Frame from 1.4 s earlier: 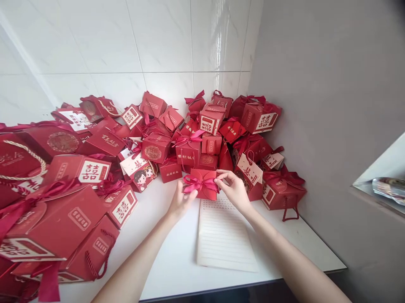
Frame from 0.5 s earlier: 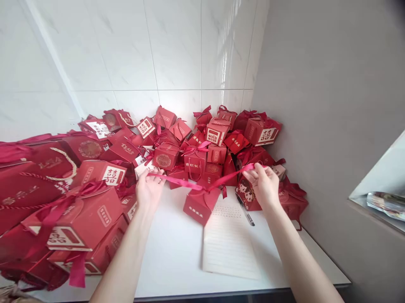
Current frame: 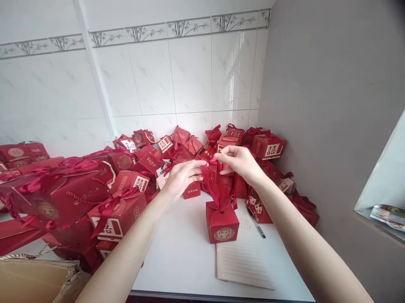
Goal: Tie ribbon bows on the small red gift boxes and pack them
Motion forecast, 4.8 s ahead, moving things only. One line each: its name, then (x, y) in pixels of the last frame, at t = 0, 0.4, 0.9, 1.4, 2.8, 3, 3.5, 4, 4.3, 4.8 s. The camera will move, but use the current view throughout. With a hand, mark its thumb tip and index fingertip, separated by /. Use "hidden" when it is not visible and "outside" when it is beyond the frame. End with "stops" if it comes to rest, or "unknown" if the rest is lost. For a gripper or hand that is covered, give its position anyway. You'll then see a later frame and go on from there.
small red gift box with ribbon: (222, 222) (209, 239) (202, 256) (203, 261) (208, 268) (207, 271) (205, 274) stops
left hand: (195, 159)/(204, 163) (184, 155)/(189, 162) (195, 229)/(194, 222) (200, 248)/(181, 248) (189, 257)/(183, 275) (190, 256)/(182, 274) (186, 250)/(190, 246) (183, 248)/(187, 254) (191, 248)/(194, 255) (204, 234)/(207, 233)
right hand: (212, 155)/(220, 159) (216, 147)/(226, 155) (243, 215)/(253, 219) (213, 247)/(227, 245) (220, 243)/(222, 253) (206, 251)/(202, 251) (204, 246)/(198, 248) (203, 246)/(203, 246) (203, 245)/(203, 240) (203, 249)/(206, 238)

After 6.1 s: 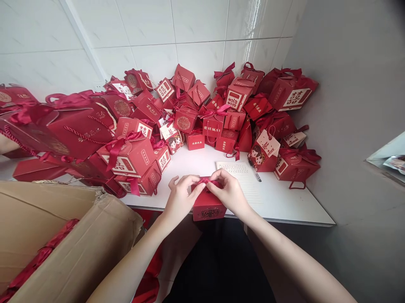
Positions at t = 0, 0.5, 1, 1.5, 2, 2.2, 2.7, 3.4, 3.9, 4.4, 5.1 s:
left hand: (203, 183)/(201, 185) (202, 181)/(203, 182) (202, 182)/(203, 181) (201, 181)/(201, 183) (201, 179)/(201, 184) (201, 180)/(201, 184) (204, 183)/(204, 181) (187, 191)/(193, 178) (198, 190)/(189, 198) (195, 188)/(184, 198) (192, 189)/(185, 200)
right hand: (207, 182)/(212, 182) (207, 182)/(212, 183) (206, 182)/(211, 183) (208, 184)/(209, 182) (209, 183)/(206, 181) (210, 183)/(208, 187) (209, 185)/(207, 180) (238, 190)/(234, 187) (222, 190)/(227, 196) (225, 196)/(229, 202) (223, 193)/(226, 200)

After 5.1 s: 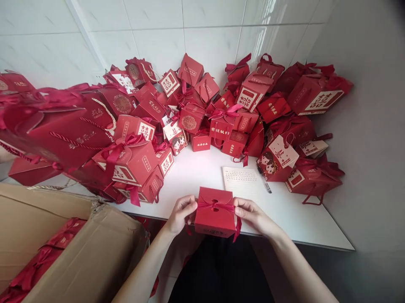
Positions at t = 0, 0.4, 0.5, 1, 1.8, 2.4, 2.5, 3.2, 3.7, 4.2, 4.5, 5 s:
small red gift box with ribbon: (215, 211) (209, 210) (209, 206) (209, 207) (209, 207) (208, 205) (208, 202) (207, 202) (205, 202) (202, 199) (202, 199) (199, 201)
left hand: (197, 203)/(189, 212) (190, 200)/(185, 216) (189, 201)/(185, 218) (192, 202)/(192, 217) (191, 200)/(191, 214) (190, 200)/(187, 210) (190, 200)/(187, 211) (192, 201)/(186, 212) (185, 194)/(181, 207) (187, 193)/(183, 203) (188, 192)/(193, 196) (190, 195)/(185, 203)
right hand: (232, 209)/(234, 216) (226, 203)/(228, 212) unknown

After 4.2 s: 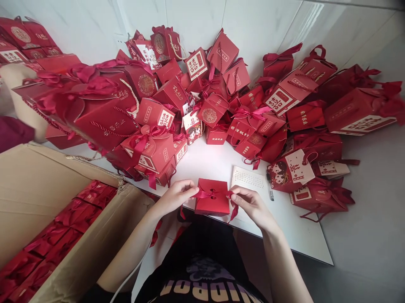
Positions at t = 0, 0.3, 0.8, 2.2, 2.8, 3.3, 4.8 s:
small red gift box with ribbon: (212, 197) (212, 198) (210, 199) (206, 200) (202, 201) (200, 199) (208, 198)
left hand: (199, 189)/(194, 196) (201, 189)/(204, 192) (203, 193)/(197, 198) (211, 180)/(209, 181) (201, 189)/(202, 193) (200, 195)/(198, 193) (204, 187)/(203, 190)
right hand: (231, 195)/(229, 202) (218, 193)/(211, 194) (214, 190)/(206, 191) (207, 188)/(217, 192) (205, 193)/(210, 199) unknown

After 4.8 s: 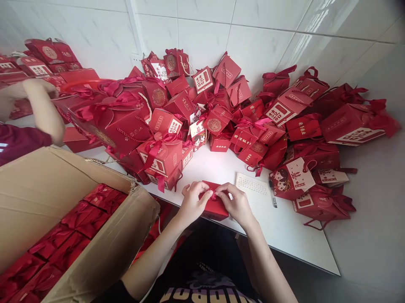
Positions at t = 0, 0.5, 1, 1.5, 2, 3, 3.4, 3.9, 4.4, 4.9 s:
right hand: (218, 191)/(216, 195) (218, 203)/(217, 203) unknown

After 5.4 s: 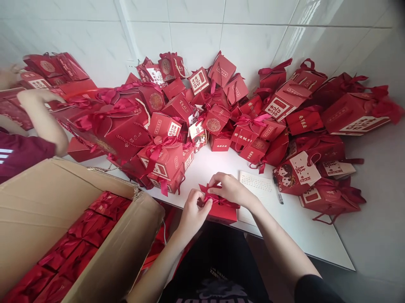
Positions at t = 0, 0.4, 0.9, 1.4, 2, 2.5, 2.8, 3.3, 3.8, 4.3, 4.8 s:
left hand: (209, 199)/(204, 203) (208, 199)/(206, 198) (218, 200)/(222, 202) (220, 200)/(219, 204) (221, 200)/(221, 203) (220, 199)/(227, 193) (220, 197)/(224, 190) (211, 196)/(203, 206) (210, 198)/(202, 209) (212, 195)/(204, 206) (211, 195)/(204, 206)
right hand: (209, 189)/(209, 189) (209, 188)/(208, 187) (212, 184)/(214, 186) (212, 181)/(213, 183) (237, 183)/(237, 194) (228, 180)/(230, 178) (242, 179)/(243, 178) (231, 199)/(237, 210) (236, 197)/(242, 207) stops

